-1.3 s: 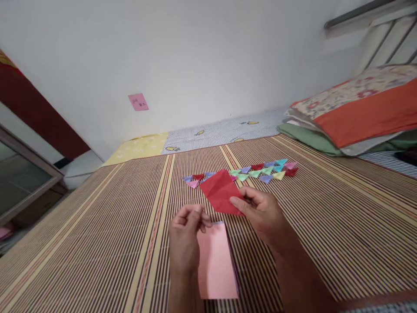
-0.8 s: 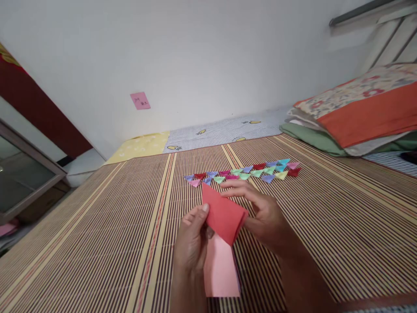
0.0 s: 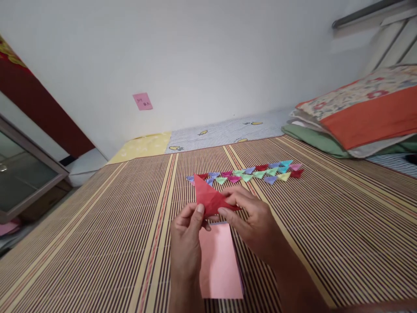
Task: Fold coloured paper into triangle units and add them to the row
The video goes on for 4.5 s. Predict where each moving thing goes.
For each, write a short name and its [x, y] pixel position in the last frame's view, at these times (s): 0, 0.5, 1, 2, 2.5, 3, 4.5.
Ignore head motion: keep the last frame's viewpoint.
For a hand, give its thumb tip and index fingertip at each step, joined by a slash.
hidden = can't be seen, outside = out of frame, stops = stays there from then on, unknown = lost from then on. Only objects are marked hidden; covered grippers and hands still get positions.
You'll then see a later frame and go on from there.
red folding paper: [211, 199] [213, 201] [224, 206] [225, 216] [226, 217] [221, 216] [208, 217]
left hand: [204, 204]/[207, 211] [214, 207]/[215, 211] [226, 213]/[224, 223] [216, 206]/[216, 216] [217, 207]/[218, 215] [209, 201]/[216, 207] [199, 202]/[199, 208]
right hand: [222, 207]/[224, 214] [225, 204]/[229, 202] [224, 209]/[226, 216] [229, 203]/[228, 204] [230, 202]/[229, 207] [230, 207]/[219, 209] [226, 216]/[230, 222]

